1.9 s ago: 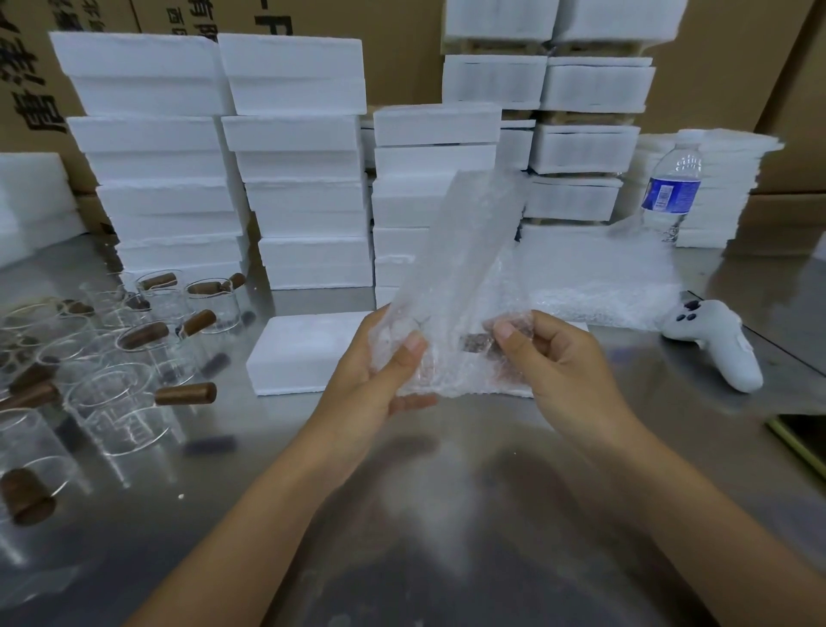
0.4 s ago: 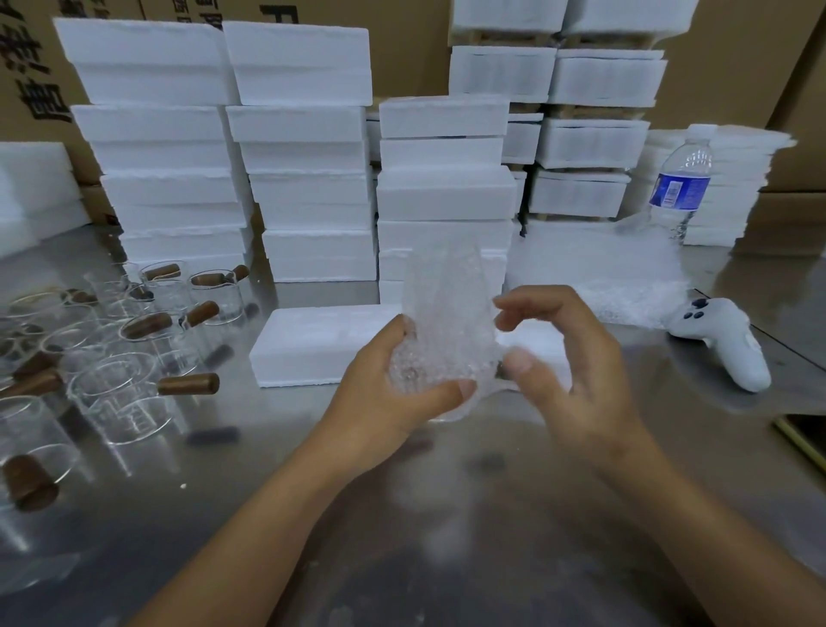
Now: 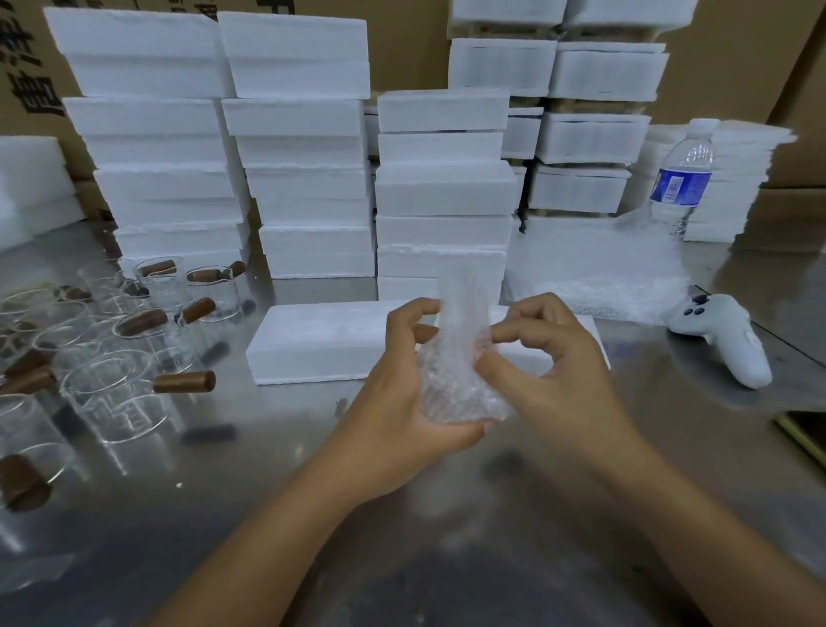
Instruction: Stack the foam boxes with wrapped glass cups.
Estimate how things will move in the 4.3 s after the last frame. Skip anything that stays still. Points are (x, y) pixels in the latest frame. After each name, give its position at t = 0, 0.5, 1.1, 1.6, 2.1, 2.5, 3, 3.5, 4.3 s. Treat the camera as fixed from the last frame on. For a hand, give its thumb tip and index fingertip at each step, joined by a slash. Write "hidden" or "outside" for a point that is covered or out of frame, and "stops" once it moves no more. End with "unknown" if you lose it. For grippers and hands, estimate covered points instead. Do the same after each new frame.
bubble-wrapped glass cup: (458, 375) (457, 372) (442, 374) (441, 344) (500, 294) (530, 283) (504, 317) (481, 358) (476, 364)
white foam box base: (536, 352) (536, 352) (536, 352) (536, 352) (536, 352) (536, 352) (522, 387) (480, 411) (480, 411)
left hand: (505, 428)/(455, 304) (493, 412)/(476, 336) (488, 418)/(451, 302) (453, 358)/(418, 295) (454, 338)/(419, 282) (508, 383)/(483, 315) (475, 388)/(498, 377) (470, 393)/(431, 354) (373, 368)/(380, 338)
right hand: (466, 349)/(469, 353) (472, 348)/(464, 369) (466, 367)/(439, 410) (513, 300)/(488, 311) (566, 275)/(543, 299) (592, 274)/(576, 280) (555, 287)/(544, 291) (519, 328)/(515, 337) (562, 330)/(555, 321)

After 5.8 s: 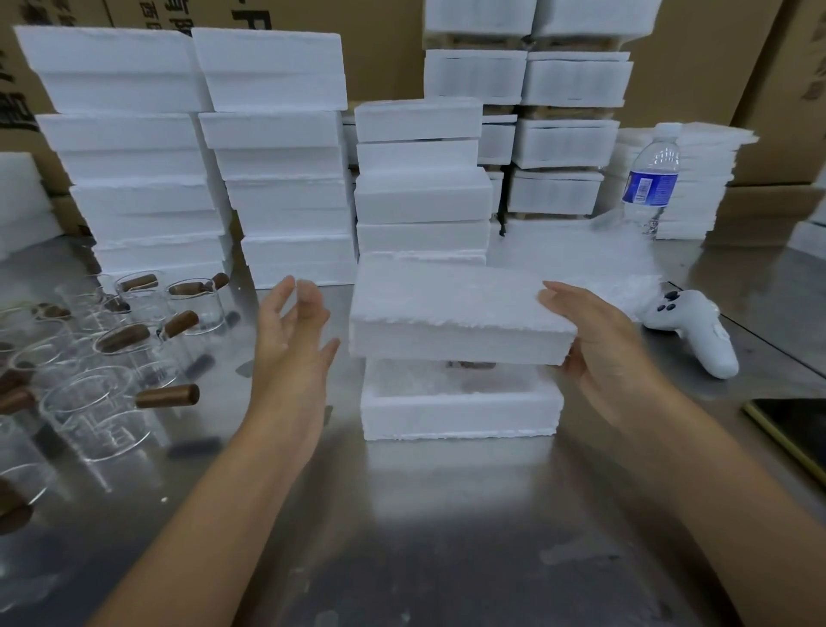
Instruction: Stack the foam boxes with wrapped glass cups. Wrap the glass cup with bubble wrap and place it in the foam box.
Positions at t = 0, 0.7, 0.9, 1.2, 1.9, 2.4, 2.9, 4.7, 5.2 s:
white foam box base: (461, 403) (461, 403) (461, 403) (462, 416) (452, 385) (432, 386) (421, 313) (427, 176) (427, 176)
white foam box lid: (461, 310) (466, 341) (468, 349) (468, 351) (449, 323) (437, 327) (416, 263) (434, 125) (434, 125)
left hand: (316, 282)/(303, 269) (377, 322)/(376, 290) (377, 327)/(377, 300) (379, 329)/(381, 308) (365, 320)/(383, 325) (356, 316)/(376, 317) (276, 277)/(319, 264) unknown
right hand: (535, 292)/(533, 285) (532, 319)/(520, 300) (523, 320)/(517, 315) (522, 323)/(516, 328) (515, 297)/(495, 297) (492, 329)/(475, 326) (482, 236)/(474, 233) unknown

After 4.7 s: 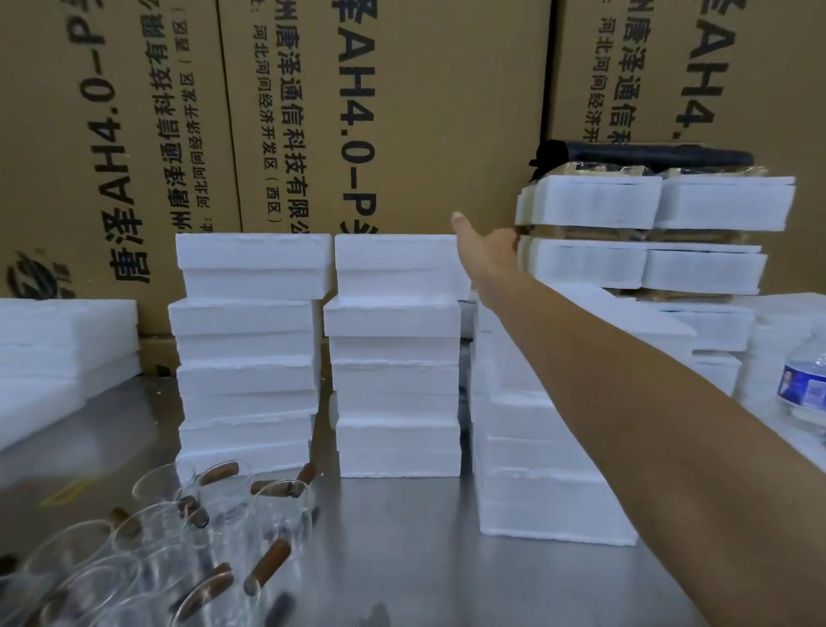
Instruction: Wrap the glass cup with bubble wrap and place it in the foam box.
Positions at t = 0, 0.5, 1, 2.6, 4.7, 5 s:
white foam box lid: (398, 252) hidden hidden outside outside outside
white foam box base: (399, 284) hidden hidden outside stops

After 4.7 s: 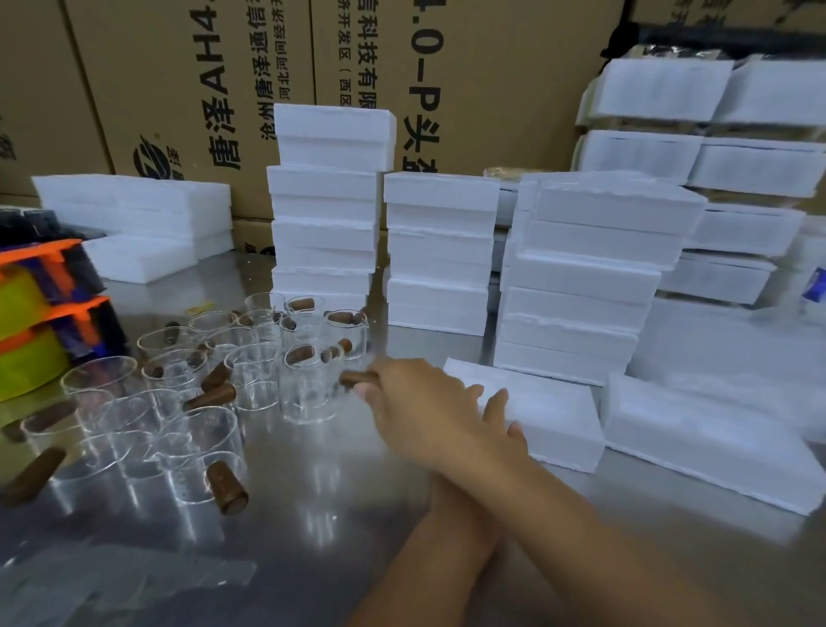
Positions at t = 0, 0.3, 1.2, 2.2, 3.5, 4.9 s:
glass cup with wooden handle: (312, 384) (476, 314) (545, 377) (528, 361) (591, 390) (663, 356)
bubble wrap sheet: hidden hidden (774, 347) (727, 321) (585, 477) (525, 475)
right hand: (362, 380)/(367, 383) (545, 324)/(530, 342) (671, 341)/(677, 360) (804, 271)/(792, 282) (622, 405)/(615, 404) (687, 389)/(671, 396)

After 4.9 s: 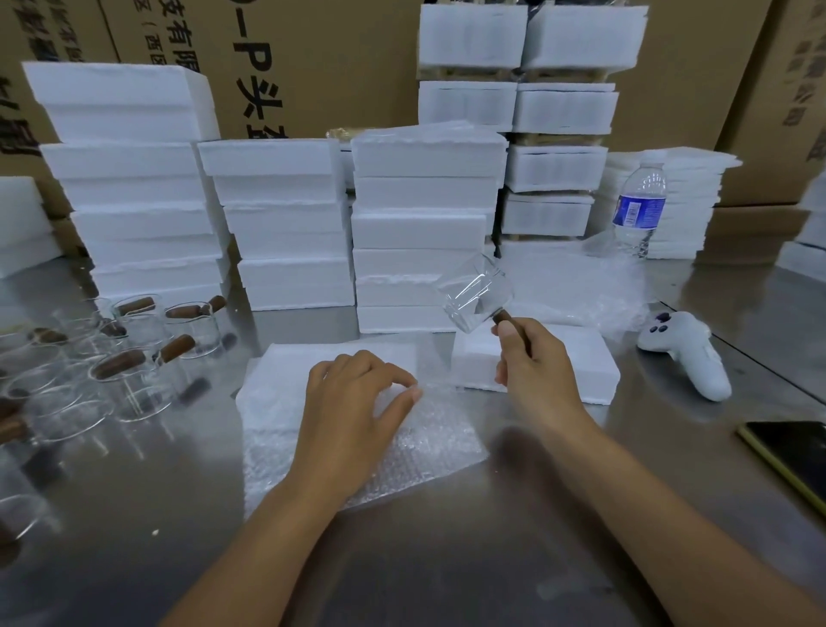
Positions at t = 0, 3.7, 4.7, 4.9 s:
glass cup with wooden handle: (474, 292) hidden (388, 359) (338, 341)
bubble wrap sheet: (361, 433) (449, 389) (456, 394) (411, 335)
left hand: (417, 385)/(416, 384) (374, 377)/(375, 345) (377, 356)/(388, 339) (326, 341)/(338, 315)

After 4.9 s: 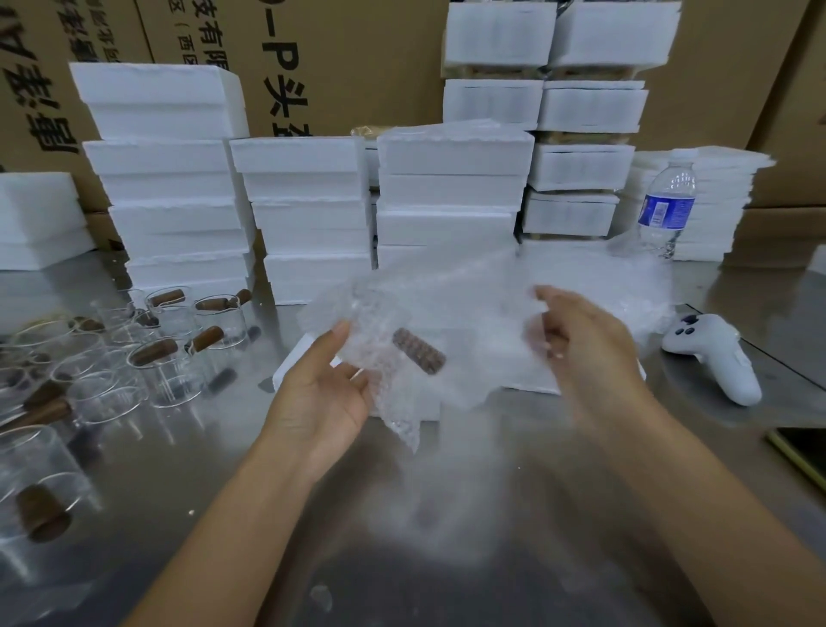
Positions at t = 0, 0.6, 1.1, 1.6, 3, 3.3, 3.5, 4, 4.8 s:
glass cup with wooden handle: (368, 334) (371, 338) (438, 368) (449, 389) (444, 389) (430, 385) (425, 379) (434, 380) (419, 354)
bubble wrap sheet: (439, 330) (429, 300) (483, 336) (455, 347) (460, 366) (440, 373) (432, 370) (437, 377) (432, 351)
left hand: (359, 333)/(366, 309) (377, 347)/(380, 310) (458, 397)/(444, 335) (475, 424)/(448, 349) (471, 426)/(466, 361) (467, 417)/(440, 354) (470, 409)/(408, 312) (477, 418)/(443, 327) (457, 389)/(413, 297)
right hand: (538, 298)/(527, 292) (483, 317)/(478, 336) (507, 316)/(495, 329) (464, 356)/(451, 365) (449, 380)/(468, 334) (441, 376)/(455, 347) (429, 370)/(423, 363) (433, 367)/(420, 380) (499, 312)/(487, 315)

